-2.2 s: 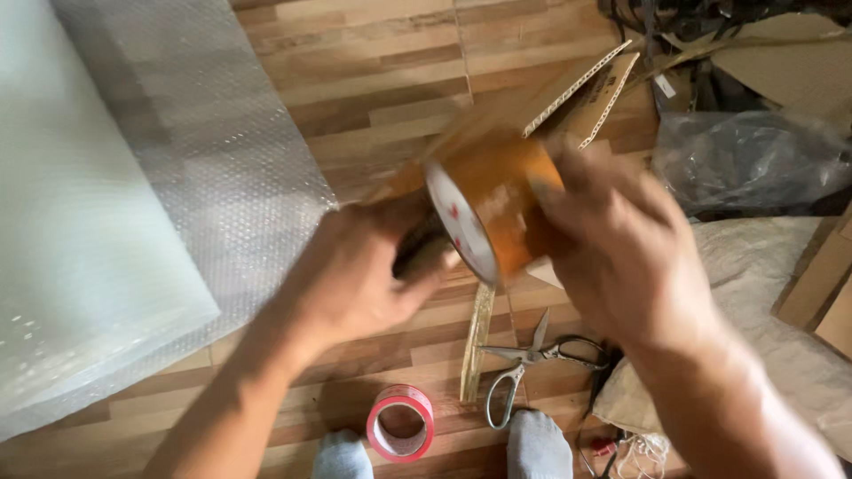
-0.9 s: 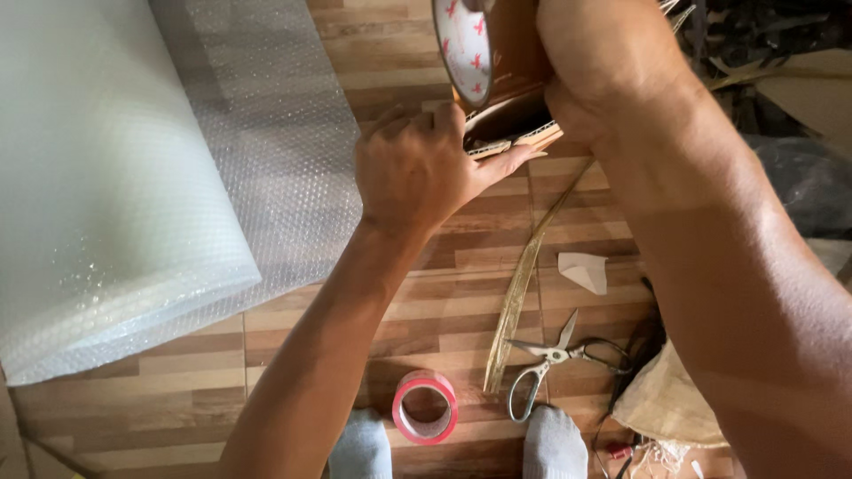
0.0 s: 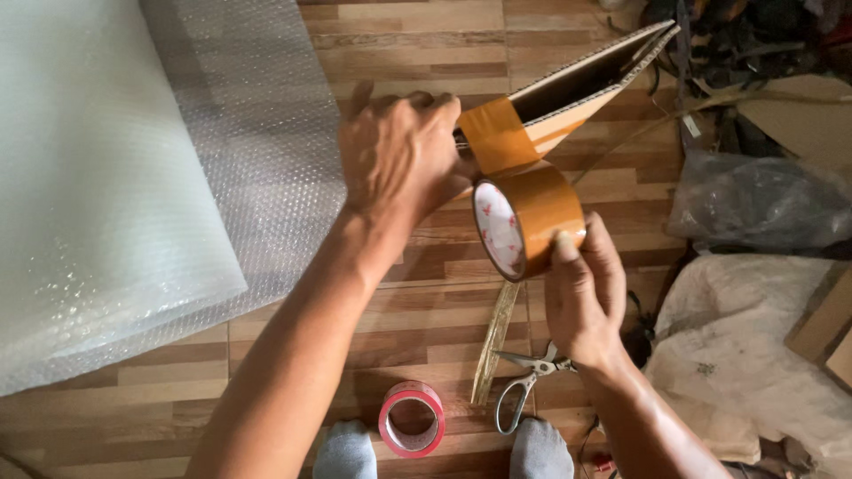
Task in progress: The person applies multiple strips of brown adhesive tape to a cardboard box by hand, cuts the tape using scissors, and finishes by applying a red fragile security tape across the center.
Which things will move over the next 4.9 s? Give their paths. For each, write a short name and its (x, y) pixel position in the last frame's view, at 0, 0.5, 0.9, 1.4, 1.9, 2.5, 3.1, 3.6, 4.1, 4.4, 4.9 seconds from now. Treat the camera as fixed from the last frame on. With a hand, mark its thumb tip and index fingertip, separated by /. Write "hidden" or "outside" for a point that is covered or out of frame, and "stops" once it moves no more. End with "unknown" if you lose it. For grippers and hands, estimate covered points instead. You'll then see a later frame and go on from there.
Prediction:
flat taped cardboard package: (519, 129) (525, 124) (538, 177) (509, 159) (517, 195) (515, 246) (495, 260) (527, 217) (559, 214) (547, 220) (525, 235)
brown tape roll: (527, 224) (530, 242) (556, 302) (547, 312) (601, 316) (665, 362) (685, 375) (609, 343) (599, 329) (576, 357) (608, 367)
left hand: (447, 124)/(439, 126) (468, 146)/(573, 155) (449, 213)/(554, 213) (447, 235)/(498, 195) (523, 333)/(521, 233) (514, 292)/(564, 289) (485, 302)/(524, 320) (506, 287)/(557, 249) (468, 291)/(470, 194) (485, 285)/(494, 236) (497, 287)/(507, 261)
right hand: (564, 241)/(543, 234) (560, 264)/(543, 254) (575, 313)/(569, 316) (574, 328)/(561, 317) (644, 314)/(624, 309) (708, 345)/(684, 336) (723, 371)/(736, 374) (645, 354)/(633, 355) (637, 343)/(604, 337) (618, 371)/(604, 351) (663, 346)/(641, 332)

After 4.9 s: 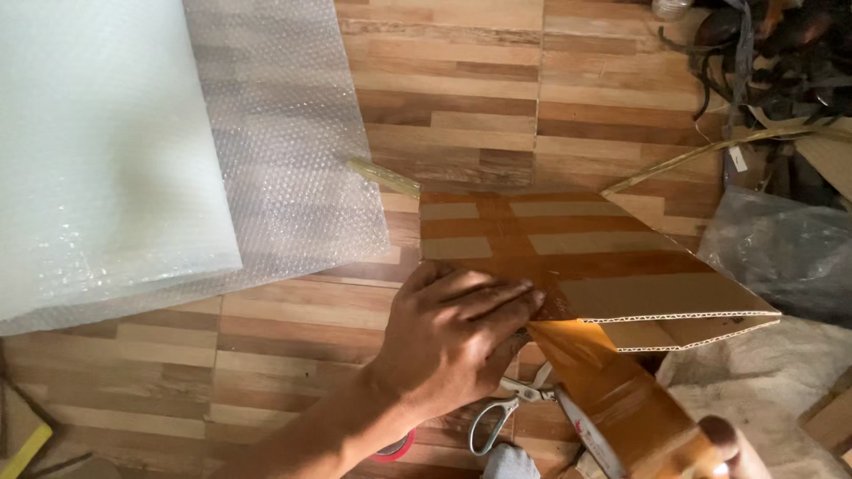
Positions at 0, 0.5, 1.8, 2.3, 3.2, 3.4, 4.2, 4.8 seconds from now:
flat taped cardboard package: (559, 273) (594, 292) (608, 294) (629, 271) (644, 250) (646, 251) (600, 189) (661, 221)
brown tape roll: (636, 432) (532, 449) (585, 440) (680, 395) (742, 355) (734, 362) (689, 267) (708, 362)
left hand: (520, 325)/(535, 299) (534, 350)/(550, 308) (517, 317)/(516, 280) (514, 297)/(503, 286) (515, 284)/(518, 283) (518, 272)/(516, 277) (569, 203)/(537, 202) (608, 206)/(601, 202)
right hand: (706, 424)/(683, 400) (587, 452)/(585, 428) (614, 468)/(618, 418) (785, 452)/(765, 396) (851, 378)/(788, 392) (824, 367)/(774, 382) (832, 300)/(750, 297) (672, 376)/(744, 370)

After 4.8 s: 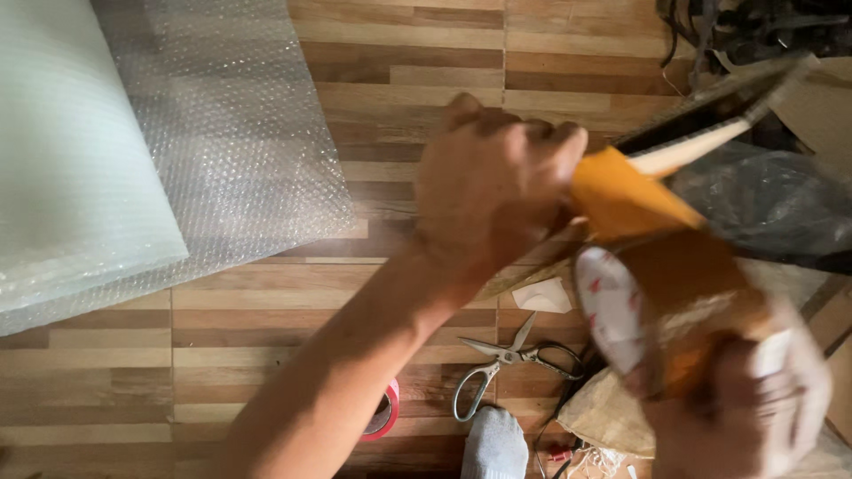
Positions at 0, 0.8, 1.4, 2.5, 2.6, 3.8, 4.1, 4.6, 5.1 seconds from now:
flat taped cardboard package: (619, 166) (648, 174) (646, 184) (623, 161) (626, 156) (509, 204) (523, 204) (519, 207) (519, 221)
brown tape roll: (668, 313) (565, 319) (565, 323) (527, 272) (528, 270) (489, 279) (494, 274) (502, 282) (517, 282)
left hand: (564, 153)/(556, 149) (579, 168)/(696, 162) (519, 208)/(638, 199) (514, 161)/(653, 71) (536, 169)/(609, 100) (463, 122)/(436, 146) (446, 136)/(440, 122) (459, 235)/(445, 162) (483, 282)/(499, 219)
right hand: (637, 332)/(700, 315) (612, 359)/(571, 334) (612, 356)/(570, 331) (550, 278)/(522, 273) (548, 275)/(519, 268) (486, 273)/(489, 276) (485, 266)/(494, 280) (513, 279)/(504, 288) (517, 267)/(516, 287)

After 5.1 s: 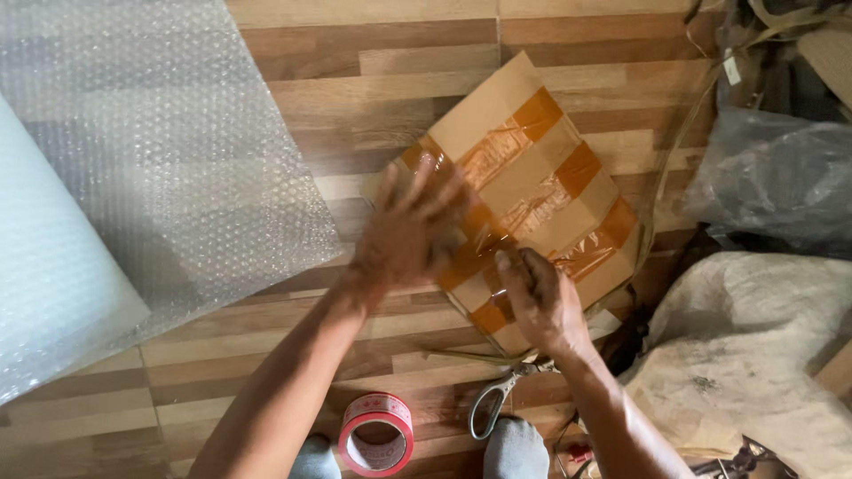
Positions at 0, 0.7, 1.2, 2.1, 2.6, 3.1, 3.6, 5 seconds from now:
flat taped cardboard package: (506, 202) (519, 176) stops
brown tape roll: (506, 273) (540, 274) (536, 282) (518, 279) (532, 280) (533, 283) (526, 287) (293, 334)
metal scissors: (516, 375) (516, 375) (516, 375) (452, 408) (487, 369) (505, 417) (672, 372) (461, 331)
left hand: (468, 271)/(481, 199) (492, 281)/(520, 204) (543, 248)/(525, 240) (524, 253)/(519, 244) (528, 258)/(525, 253) (529, 259)/(528, 255) (524, 265)/(529, 250) (320, 365)/(307, 310)
right hand: (506, 258)/(505, 276) (563, 288)/(564, 286) (454, 420)/(464, 398) (454, 433)/(476, 391) (448, 417)/(498, 364) (541, 427)/(539, 416) (649, 389)/(658, 343) (491, 355)/(489, 314)

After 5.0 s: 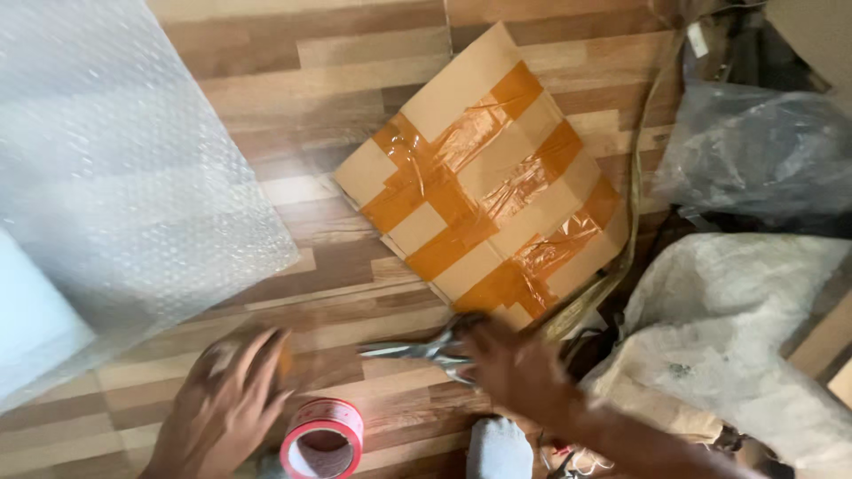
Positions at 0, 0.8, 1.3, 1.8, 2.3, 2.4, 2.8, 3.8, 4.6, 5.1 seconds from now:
flat taped cardboard package: (482, 180) (496, 191) (464, 220) (336, 306) (343, 263) (380, 191) (452, 300) (521, 399) (523, 391) (485, 412)
brown tape roll: (266, 362) hidden hidden (218, 374) stops
metal scissors: (433, 350) (407, 394) stops
left hand: (291, 394)/(273, 340) (396, 179)/(362, 130) (348, 272)/(352, 228) (322, 296)/(325, 245) (271, 275)/(263, 232) (214, 304)/(189, 257) outside outside outside/(329, 466) outside
right hand: (467, 372)/(464, 330) (552, 330)/(570, 300) (568, 425)/(618, 383) outside outside (553, 401)/(538, 382) (440, 313)/(422, 295) (560, 390)/(617, 356) (619, 380)/(653, 360) outside

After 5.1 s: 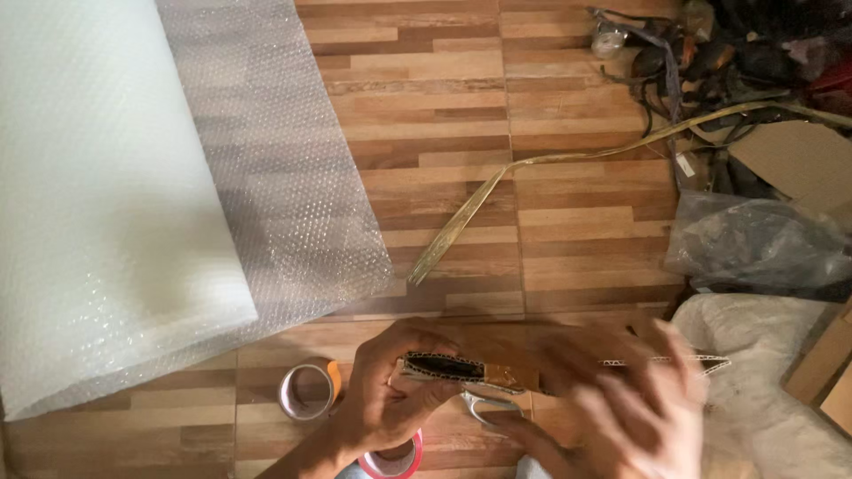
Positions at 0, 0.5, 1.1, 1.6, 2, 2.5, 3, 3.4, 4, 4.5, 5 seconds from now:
flat taped cardboard package: (532, 362) (538, 355) (525, 354) (520, 356) (506, 353) (511, 343) (498, 328) (509, 288) (451, 301) (445, 296) (527, 237)
left hand: (456, 388)/(452, 351) (451, 381)/(451, 358) (443, 352)/(450, 335) (442, 356)/(449, 343) (474, 352)/(487, 342) (485, 321)/(481, 315) (433, 320)/(413, 259) (405, 360)/(386, 318) (344, 320)/(350, 314) (355, 288)/(351, 322) (386, 211)/(382, 198)
right hand: (507, 418)/(545, 347) (477, 386)/(479, 349) (498, 392)/(508, 335) (499, 370)/(503, 352) (521, 340)/(516, 335) (521, 344)/(520, 312) (513, 316)/(523, 303) (629, 280)/(624, 270) (583, 311)/(568, 312) (546, 321)/(534, 317) (560, 323)/(547, 322)

